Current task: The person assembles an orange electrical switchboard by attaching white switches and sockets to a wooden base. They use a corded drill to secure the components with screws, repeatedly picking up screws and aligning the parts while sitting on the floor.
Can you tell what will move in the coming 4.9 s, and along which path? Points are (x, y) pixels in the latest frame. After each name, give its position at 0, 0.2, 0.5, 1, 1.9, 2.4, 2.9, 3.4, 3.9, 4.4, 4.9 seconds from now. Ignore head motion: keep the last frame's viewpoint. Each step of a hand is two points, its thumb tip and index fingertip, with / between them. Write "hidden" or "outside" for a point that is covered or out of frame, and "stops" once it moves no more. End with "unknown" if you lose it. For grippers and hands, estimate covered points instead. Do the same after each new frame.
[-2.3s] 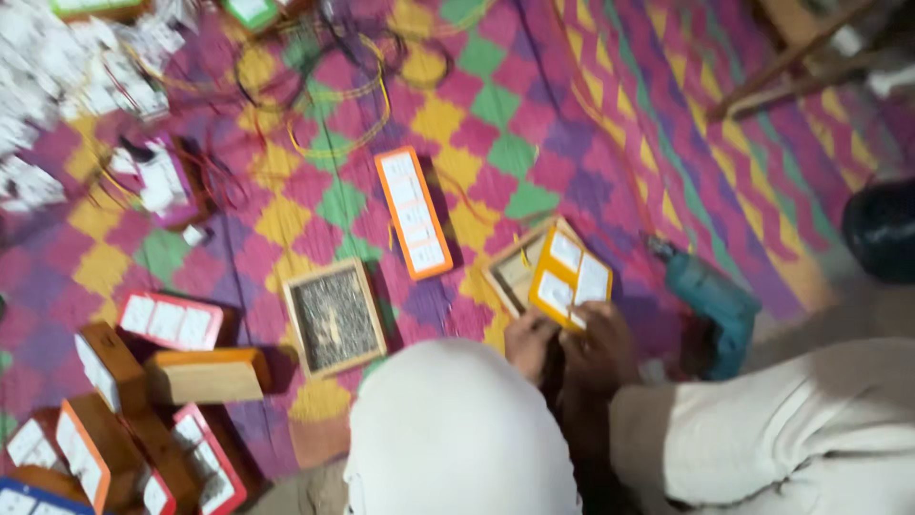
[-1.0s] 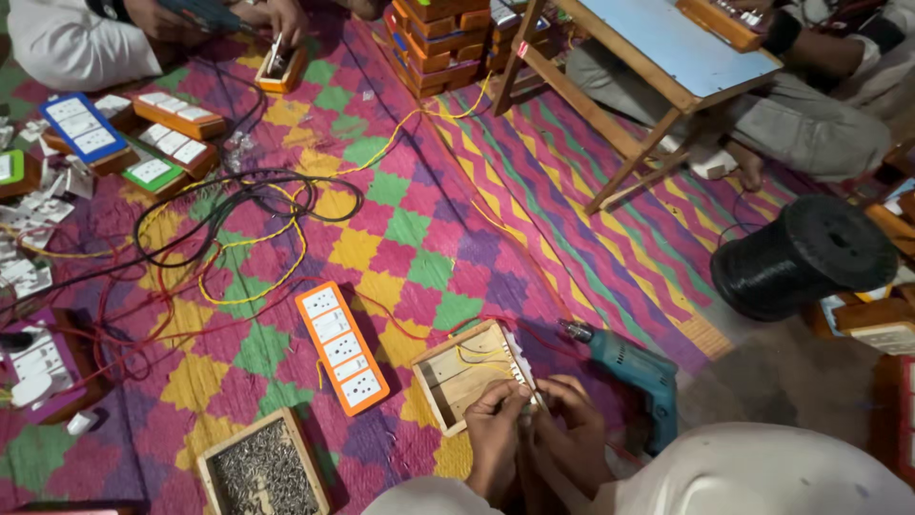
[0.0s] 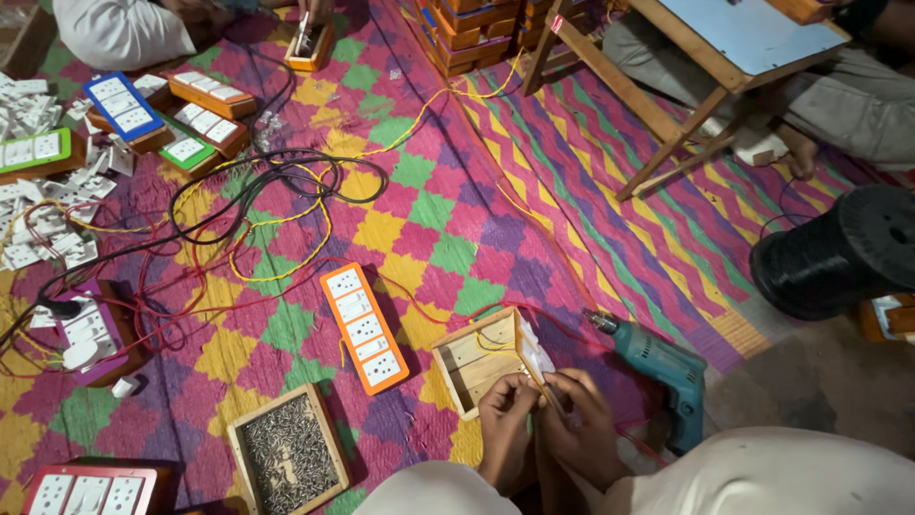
yellow-orange switchboard faceplate: (532, 360) (537, 361) (538, 356) (544, 358) (564, 359) (560, 361) (537, 377) (529, 365) (522, 368) (517, 343) (532, 327)
teal corded drill: (662, 365) (662, 365) (662, 365) (662, 365) (662, 365) (662, 365) (662, 365) (662, 365) (680, 374) (670, 369) (645, 402)
left hand: (532, 384)/(535, 384) (536, 386)/(535, 386) (542, 387)/(540, 380) (549, 387)/(548, 378) (570, 398)/(570, 379) (356, 382)/(360, 344) (547, 424)/(536, 411) (527, 409)/(528, 404) (484, 390)/(495, 386) (489, 378)/(499, 370) (528, 368)/(522, 355)
right hand: (545, 401)/(548, 376) (546, 399)/(550, 374) (551, 397)/(553, 371) (556, 399)/(563, 373) (583, 391)/(586, 368) (584, 392)/(587, 370) (553, 430)/(553, 399) (528, 443)/(533, 398) (687, 410)/(708, 406) (589, 473)/(592, 449) (664, 450)/(678, 411)

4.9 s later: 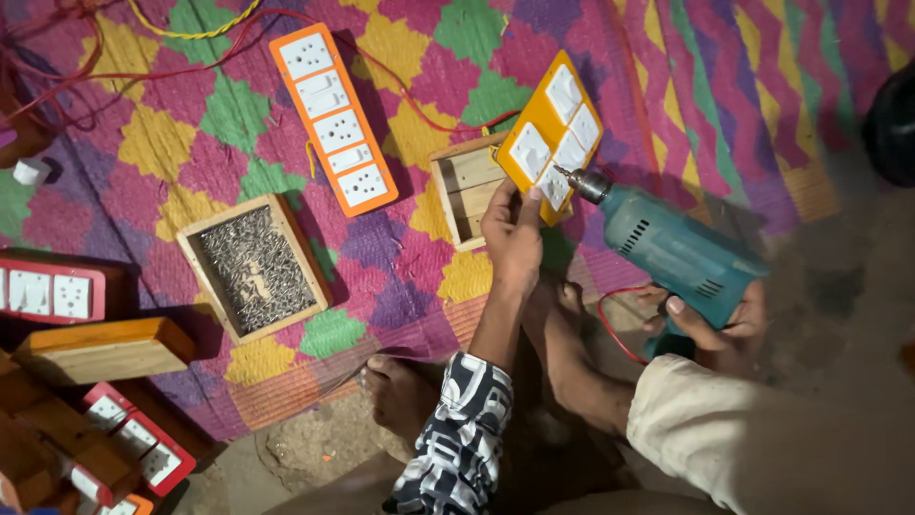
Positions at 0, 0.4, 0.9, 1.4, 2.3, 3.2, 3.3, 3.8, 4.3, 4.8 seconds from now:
teal corded drill: (678, 255) (663, 261) (657, 258) (662, 250) (657, 223) (661, 214) (657, 213) (639, 217) (632, 220) (628, 207)
left hand: (535, 189)/(530, 173) (531, 195)/(530, 180) (523, 194)/(523, 179) (522, 195)/(523, 179) (522, 195)/(523, 182) (528, 196)/(521, 190) (526, 196)/(517, 192) stops
right hand: (672, 301)/(703, 262) (667, 304)/(691, 265) (663, 303)/(688, 264) (675, 294)/(704, 249) (682, 272)/(722, 205) (691, 256)/(724, 197) (682, 258)/(711, 195) (662, 264)/(694, 202) (654, 267)/(690, 194) (647, 259)/(673, 186)

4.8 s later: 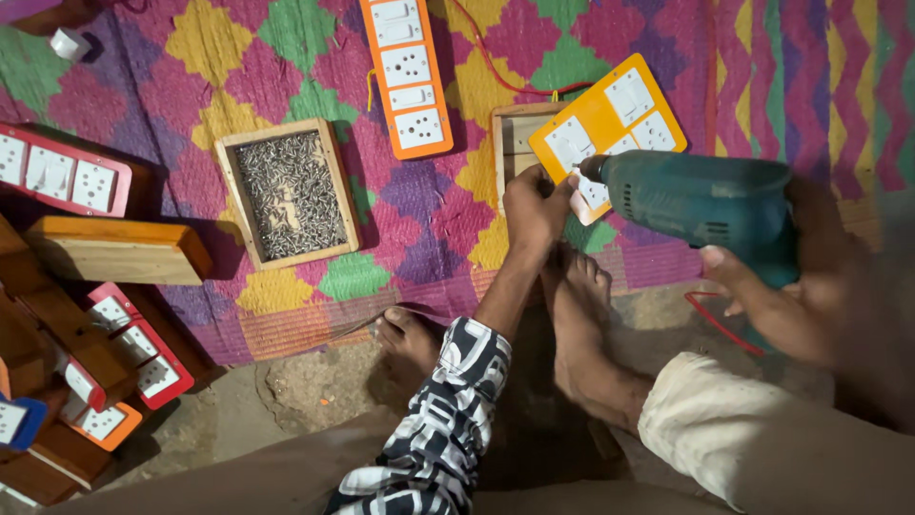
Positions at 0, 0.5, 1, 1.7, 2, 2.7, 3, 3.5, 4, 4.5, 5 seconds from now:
yellow-orange switchboard faceplate: (608, 134) (606, 135) (578, 144) (554, 151) (544, 157) (532, 174) (536, 174) (541, 166) (566, 169) (539, 183) (547, 169)
teal corded drill: (701, 202) (742, 177) (768, 227) (754, 226) stops
left hand: (571, 179)/(561, 179) (575, 173)/(567, 171) (511, 147)/(525, 155) (484, 133)/(485, 121) (486, 136)/(463, 119) (488, 120)/(468, 116) (495, 118)/(473, 110) (527, 125)/(490, 102) (519, 133)/(506, 120) (499, 125)/(484, 120) (539, 134)/(505, 113)
right hand: (708, 258)/(752, 188) (770, 228)/(804, 183) (798, 263)/(751, 257) (688, 216)/(679, 206) (600, 193)/(593, 192) (583, 216)/(578, 210) (581, 219)/(575, 214) (583, 215)/(580, 203) (629, 140)/(643, 136) (618, 158)/(616, 160) (625, 164)/(628, 163)

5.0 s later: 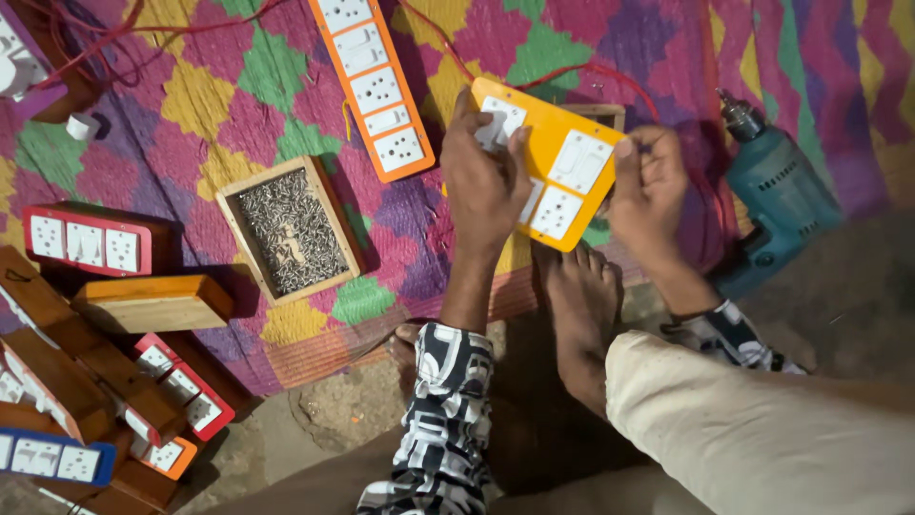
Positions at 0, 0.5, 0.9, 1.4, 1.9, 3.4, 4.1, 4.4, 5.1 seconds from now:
yellow-orange switchboard faceplate: (540, 163) (536, 133) (525, 122) (563, 96) (568, 120) (497, 173) (468, 201) (474, 198) (474, 197)
empty wooden switchboard base: (595, 119) (595, 119) (595, 119) (595, 119) (595, 119) (596, 148) (583, 154) stops
left hand: (524, 130)/(485, 115) (573, 155)/(557, 134) (576, 161)/(573, 143) (569, 171)/(539, 145) (536, 165)/(526, 143) (411, 113)/(433, 165) (372, 182)/(396, 210) (435, 158)/(437, 158) (654, 161)/(654, 155)
right hand: (625, 143)/(629, 142) (616, 148)/(624, 143) (593, 150)/(606, 146) (640, 137)/(646, 137) (648, 138)/(653, 140) (596, 235)/(588, 225) (764, 216)/(802, 205) (774, 269)/(770, 274) (805, 255)/(783, 250)

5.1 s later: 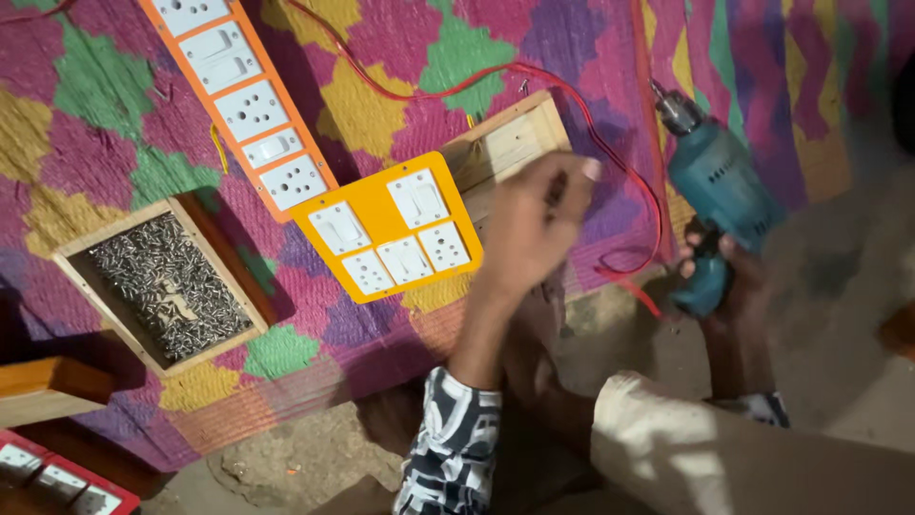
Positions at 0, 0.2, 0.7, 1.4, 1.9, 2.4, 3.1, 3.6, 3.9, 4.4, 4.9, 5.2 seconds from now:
teal corded drill: (722, 186) (723, 209) (672, 251) (667, 239) (666, 240) (744, 290) (727, 289) (707, 293) (668, 304) (664, 308) (660, 309) (672, 307)
left hand: (586, 174)/(585, 165) (624, 182)/(613, 163) (667, 207)/(666, 185) (594, 175)/(588, 160) (601, 184)/(596, 165) (623, 222)/(629, 227) (626, 218)/(638, 204) (621, 216)/(642, 196) (604, 220)/(651, 196) (581, 225)/(667, 206) (577, 226)/(660, 199) (589, 227)/(676, 221)
right hand: (731, 244)/(710, 238) (733, 271)/(706, 250) (710, 296)/(680, 300) (672, 294)/(660, 258) (646, 282)/(657, 258) (744, 336)/(761, 298) (726, 347)/(756, 286) (725, 360)/(759, 277) (743, 393)/(718, 311) (736, 393)/(694, 319) (740, 392)/(703, 321) (755, 395)/(716, 317)

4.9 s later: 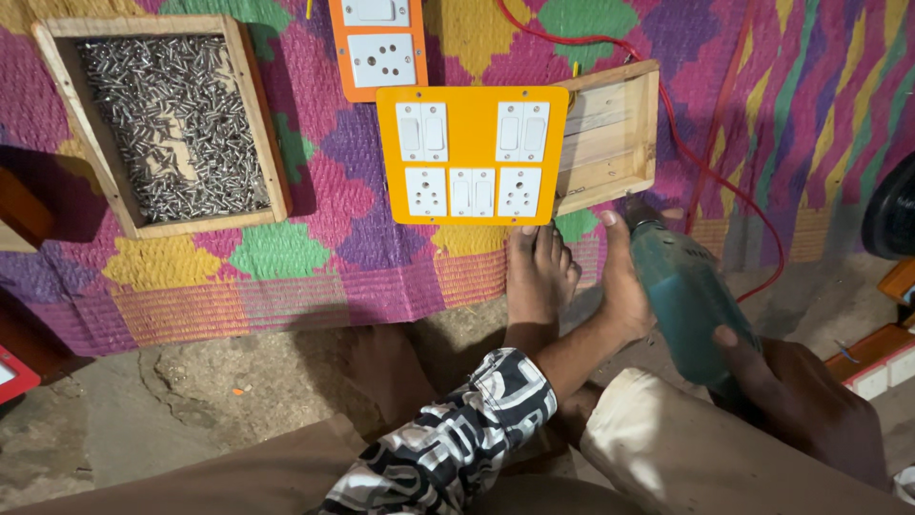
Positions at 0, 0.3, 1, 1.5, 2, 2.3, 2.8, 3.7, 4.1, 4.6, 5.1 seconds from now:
yellow-orange switchboard faceplate: (472, 156) (472, 156) (472, 156) (472, 156) (472, 156) (472, 156) (472, 156) (685, 211) (826, 177) (761, 186) (654, 237)
empty wooden switchboard base: (605, 137) (605, 137) (605, 137) (605, 137) (605, 137) (605, 137) (605, 137) (587, 141) (589, 147) (581, 149) (582, 151)
teal corded drill: (691, 305) (693, 307) (784, 260) (730, 249) (737, 252) (734, 252) (787, 250) stops
left hand: (598, 218)/(676, 217) (603, 224)/(680, 241) (630, 215)/(644, 190) (609, 212)/(609, 197) (605, 190)/(613, 156) (618, 196)/(606, 185) (251, 251)/(215, 218) (563, 96)/(608, 65) (554, 107)/(579, 94) (532, 113)/(567, 95) (559, 115)/(564, 92)
right hand: (721, 398)/(725, 325) (728, 403)/(730, 325) (781, 321)/(766, 295) (720, 297)/(706, 274) (706, 292)/(678, 277) (702, 294)/(693, 276) (567, 210)/(569, 186) (680, 198)/(671, 189) (715, 234)/(702, 235) (659, 231)/(645, 249) (700, 203)/(675, 214)

